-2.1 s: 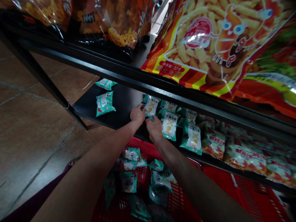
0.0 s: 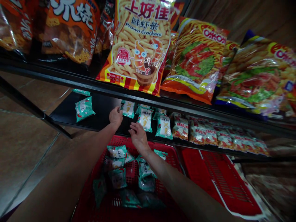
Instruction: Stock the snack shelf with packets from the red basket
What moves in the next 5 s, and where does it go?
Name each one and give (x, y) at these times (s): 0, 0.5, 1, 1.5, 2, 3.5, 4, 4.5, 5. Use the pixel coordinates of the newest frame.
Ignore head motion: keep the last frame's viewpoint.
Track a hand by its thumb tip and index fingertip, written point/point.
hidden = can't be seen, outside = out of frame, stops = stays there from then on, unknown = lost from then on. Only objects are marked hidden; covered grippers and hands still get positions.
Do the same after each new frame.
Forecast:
teal and white snack packet: (118, 178) (118, 178) (118, 178) (122, 177) (136, 169) (152, 172) (154, 174) (149, 167) (138, 153)
left hand: (121, 110)/(120, 107) (118, 115)/(119, 112) (117, 168)/(120, 164) (117, 179)/(121, 173) (127, 172)/(131, 171) (168, 187)/(154, 177) (168, 184)/(157, 175) (157, 172)/(150, 169) (136, 155)/(137, 153)
right hand: (131, 129)/(131, 123) (133, 137)/(131, 131) (135, 166)/(134, 163) (138, 177)/(137, 170) (155, 195)/(152, 170) (177, 173)/(171, 171) (177, 172)/(173, 170) (173, 168)/(168, 167) (158, 182)/(161, 185)

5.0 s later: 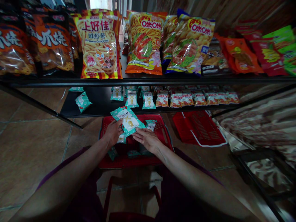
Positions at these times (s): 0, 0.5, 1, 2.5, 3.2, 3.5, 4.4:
teal and white snack packet: (128, 121) (132, 119) (134, 118) (138, 121) (138, 120) (138, 118) (131, 116)
left hand: (123, 119)/(124, 119) (131, 124)/(131, 119) (131, 126)/(128, 122) (136, 133)/(134, 133) (137, 132)/(133, 131) (137, 130)/(134, 128) (134, 124)/(134, 123)
right hand: (136, 128)/(140, 131) (138, 128)/(141, 129) (137, 128)/(140, 126) (149, 116)/(150, 117) (151, 114)/(150, 115) (146, 119)/(145, 119) (135, 135)/(130, 127)

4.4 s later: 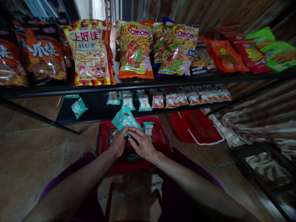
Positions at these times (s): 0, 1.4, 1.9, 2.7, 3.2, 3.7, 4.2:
teal and white snack packet: (126, 120) (138, 134) (134, 131) (124, 124) (125, 124) (125, 123) (122, 123)
left hand: (130, 128)/(130, 127) (135, 138)/(136, 136) (130, 129)/(130, 129) (120, 125)/(121, 124) (119, 124)/(121, 124) (120, 124)/(123, 124) (118, 124)/(120, 124)
right hand: (131, 138)/(125, 131) (147, 119)/(147, 121) (143, 120)/(142, 122) (136, 131)/(137, 128) (137, 130)/(140, 128) (133, 134)/(135, 133) (134, 133)/(136, 123)

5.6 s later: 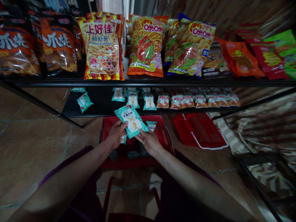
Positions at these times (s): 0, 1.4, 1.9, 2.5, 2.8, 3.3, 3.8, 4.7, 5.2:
teal and white snack packet: (131, 121) (120, 117) (119, 99) stops
left hand: (129, 122)/(128, 122) (118, 120)/(117, 116) (115, 103)/(115, 101) (115, 104)/(114, 102) (116, 104)/(115, 100) (115, 104)/(113, 99) (115, 104)/(114, 100) (114, 105)/(113, 101) (114, 104)/(116, 101)
right hand: (139, 129)/(142, 129) (124, 127)/(125, 125) (122, 108)/(124, 103) (120, 111)/(122, 103) (119, 113)/(121, 104) (119, 113)/(119, 106) (119, 114)/(119, 107) (122, 119)/(120, 114) (131, 139)/(128, 137)

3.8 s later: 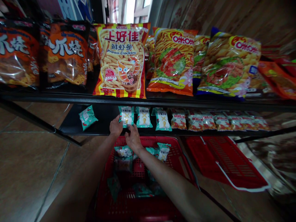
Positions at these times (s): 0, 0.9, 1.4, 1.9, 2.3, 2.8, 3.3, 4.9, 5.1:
left hand: (122, 122)/(121, 116) (121, 122)/(119, 117) (122, 123)/(125, 119) (125, 178)/(132, 175) (113, 199)/(121, 194) outside outside outside outside
right hand: (127, 134)/(127, 125) (130, 142)/(128, 134) (142, 172)/(138, 168) (152, 210)/(148, 208) (140, 211)/(137, 207) outside outside outside outside

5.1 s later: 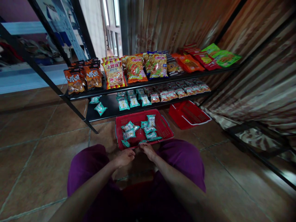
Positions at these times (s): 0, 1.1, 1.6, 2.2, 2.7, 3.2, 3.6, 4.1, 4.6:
teal and white snack packet: (129, 134) (129, 134) (128, 133) (130, 120) (128, 118) (132, 118) (133, 118) (133, 116) (126, 121)
left hand: (133, 157)/(136, 156) (128, 128)/(131, 128) (131, 130)/(133, 130) (124, 123)/(124, 121) (124, 117)/(124, 117) (127, 118)/(128, 119) (127, 119)/(128, 121) (127, 116)/(127, 118) (119, 115)/(119, 116)
right hand: (139, 146)/(139, 146) (133, 129)/(133, 129) (131, 130)/(132, 130) (135, 120)/(137, 120) (135, 114)/(137, 115) (137, 110)/(138, 111) (137, 109)/(139, 111) (139, 110)/(141, 112) (131, 123)/(134, 125)

